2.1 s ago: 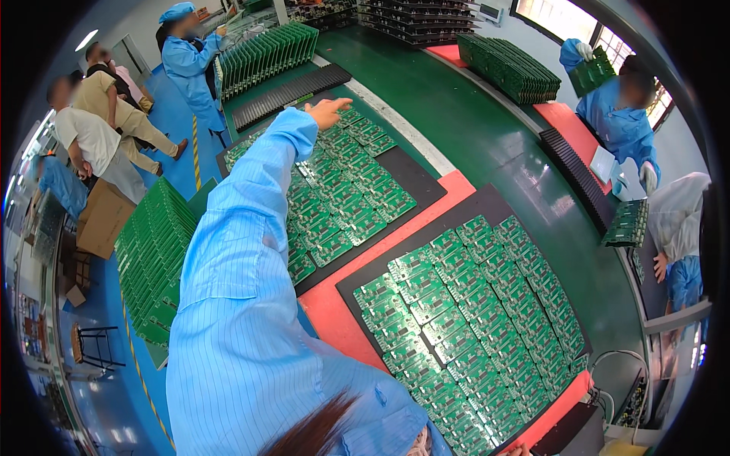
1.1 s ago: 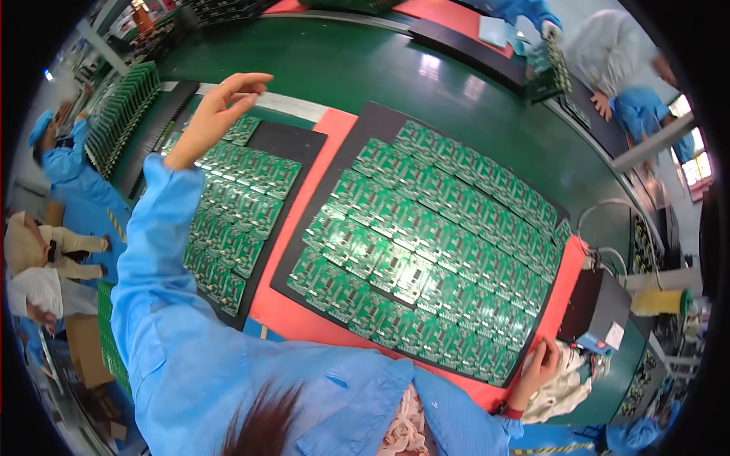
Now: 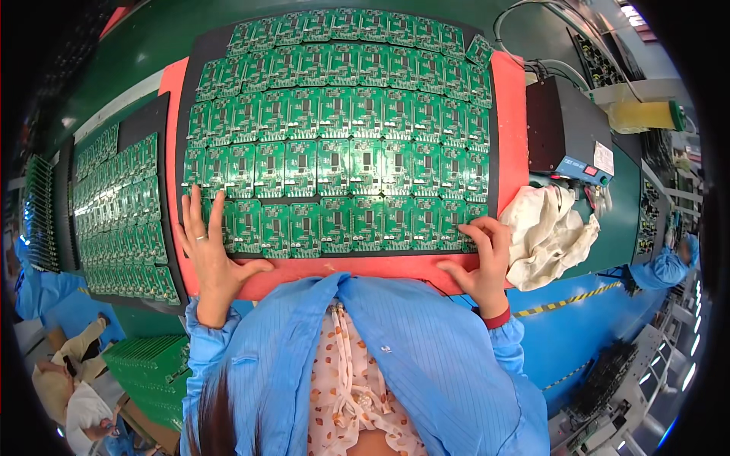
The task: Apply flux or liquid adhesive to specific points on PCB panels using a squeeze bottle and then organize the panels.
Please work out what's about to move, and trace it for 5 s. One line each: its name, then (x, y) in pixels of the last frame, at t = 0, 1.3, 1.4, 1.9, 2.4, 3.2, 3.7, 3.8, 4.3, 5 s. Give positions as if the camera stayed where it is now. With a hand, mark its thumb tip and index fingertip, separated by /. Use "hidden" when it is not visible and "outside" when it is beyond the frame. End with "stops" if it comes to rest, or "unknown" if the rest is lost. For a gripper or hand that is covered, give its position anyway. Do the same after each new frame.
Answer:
left hand: (282, 262)/(225, 191) (286, 252)/(215, 191) (272, 244)/(201, 193) (216, 215)/(187, 183) (219, 211)/(198, 178) (192, 150)/(187, 127) (194, 107)/(187, 88) (203, 107)/(196, 90) (214, 99)/(203, 66) unknown
right hand: (441, 259)/(463, 227) (331, 260)/(317, 248) (327, 258)/(313, 246) (327, 255)/(312, 242) (348, 258)/(329, 244) (506, 148)/(507, 126) (487, 108)/(488, 86) (483, 104)/(484, 81) (483, 71)/(481, 57) (483, 58)/(476, 48)

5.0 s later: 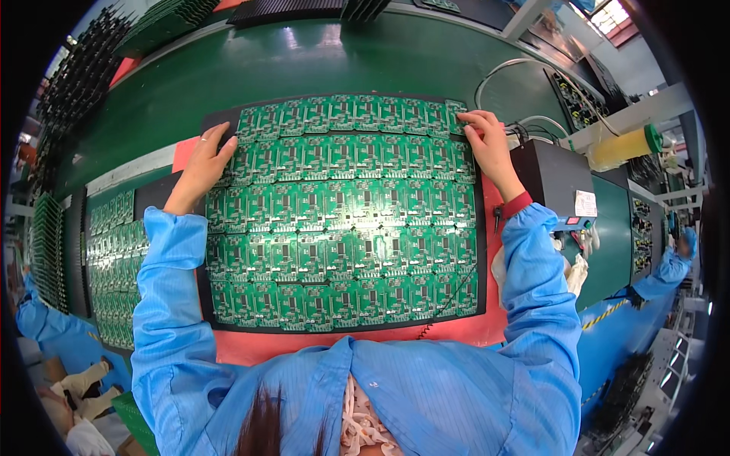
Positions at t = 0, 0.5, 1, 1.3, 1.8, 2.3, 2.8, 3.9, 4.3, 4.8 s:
right hand: (467, 129)/(461, 120) (468, 133)/(461, 121) (425, 125)/(420, 100) (400, 132)/(391, 107) (453, 127)/(451, 104) (479, 158)/(476, 132) (493, 292)/(500, 263) (445, 315)/(452, 301) (448, 317)/(455, 302) (411, 325)/(414, 299)

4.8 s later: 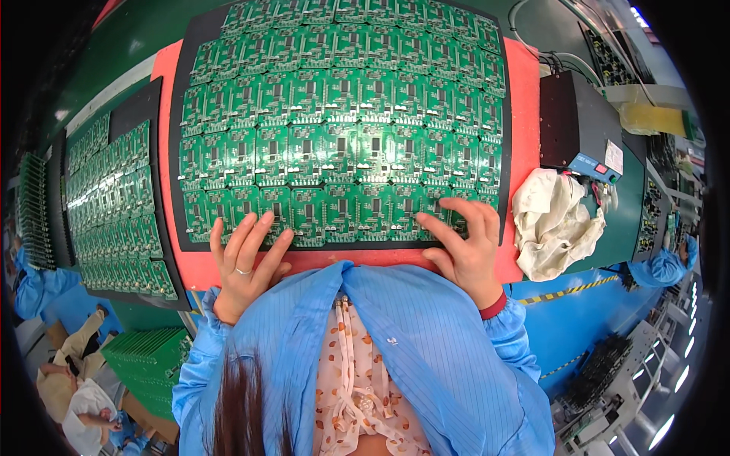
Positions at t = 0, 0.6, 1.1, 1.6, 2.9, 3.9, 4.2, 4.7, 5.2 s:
left hand: (292, 259)/(291, 231) (281, 262)/(279, 236) (273, 256)/(273, 241) (267, 252)/(269, 236) (265, 250)/(266, 234) (290, 251)/(294, 235) (330, 247)/(334, 220) (335, 252)/(332, 218) (296, 247)/(280, 216)
right hand: (419, 248)/(425, 217) (356, 253)/(354, 220) (367, 248)/(363, 223) (450, 236)/(451, 219) (444, 244)/(448, 224) (401, 245)/(413, 213) (396, 240)/(413, 212) (350, 259)/(357, 214) (349, 263)/(353, 216)

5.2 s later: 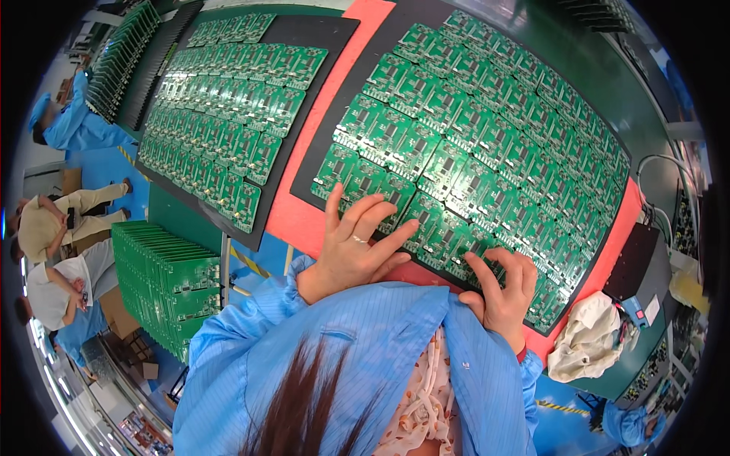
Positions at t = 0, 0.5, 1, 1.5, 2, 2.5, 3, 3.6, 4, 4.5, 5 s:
left hand: (409, 255)/(413, 222) (363, 199)/(354, 157) (321, 137)/(320, 105) (330, 127)/(339, 108) (352, 119)/(350, 102) (364, 141)/(349, 96) (371, 152)/(366, 108) (449, 271)/(483, 263) (444, 262)/(470, 250) (440, 253)/(463, 246) (424, 240)/(441, 232)
right hand: (452, 294)/(470, 257) (527, 294)/(540, 270) (631, 330)/(632, 319) (648, 306)/(647, 295) (574, 302)/(572, 297) (541, 295)/(546, 287) (597, 372)/(598, 363) (675, 329)/(679, 318) (684, 286)/(684, 291) (677, 280)/(686, 298) (699, 285)/(696, 304)

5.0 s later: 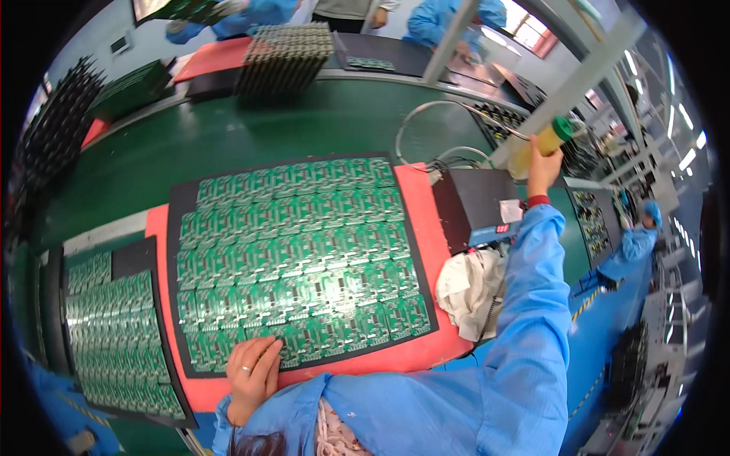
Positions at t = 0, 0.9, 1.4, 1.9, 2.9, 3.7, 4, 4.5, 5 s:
yellow glue dispenser bottle with green cap: (541, 146) (494, 240) (446, 291) (436, 279) (412, 271) (397, 274) (391, 276) (384, 280) (354, 286)
left hand: (274, 356)/(275, 344) (289, 370)/(294, 350) (348, 325)/(375, 308) (377, 305)/(409, 300) (379, 306)/(404, 301) (385, 304)/(402, 298) (385, 305)/(399, 299) (386, 303)/(400, 299) (350, 309)/(368, 306)
right hand: (532, 137)/(549, 145) (535, 212)/(513, 175) (473, 288)/(470, 242) (463, 292)/(463, 250) (454, 288)/(452, 247) unknown

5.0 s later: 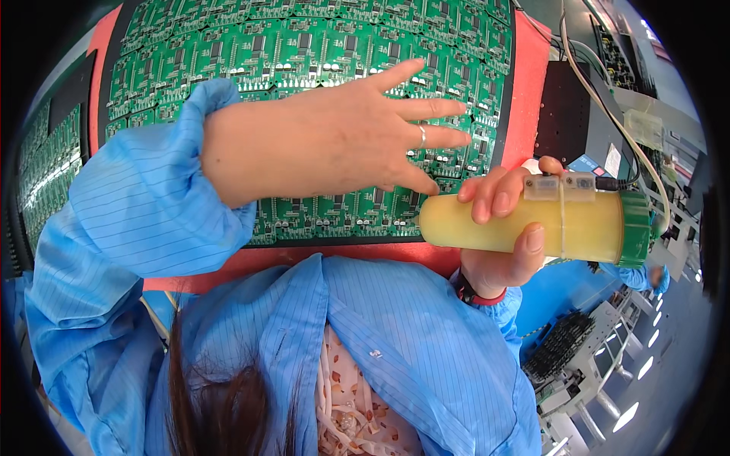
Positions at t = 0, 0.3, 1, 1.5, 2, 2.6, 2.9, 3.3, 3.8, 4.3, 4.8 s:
yellow glue dispenser bottle with green cap: (536, 225) (531, 222) (520, 224) (514, 218) (508, 211) (457, 194) (455, 193) (444, 194) (379, 185) (361, 190) (342, 207)
left hand: (386, 170)/(415, 176) (375, 170)/(402, 176) (392, 169)/(409, 176) (388, 168)/(398, 167) (384, 169)/(399, 168) (301, 184)/(337, 171) (304, 180)/(339, 170) (306, 177)/(339, 170) (302, 170)/(321, 162) (306, 167)/(315, 163) (261, 181)/(303, 159)
right hand: (541, 236)/(547, 148) (527, 232)/(537, 145) (541, 244)/(543, 139) unknown

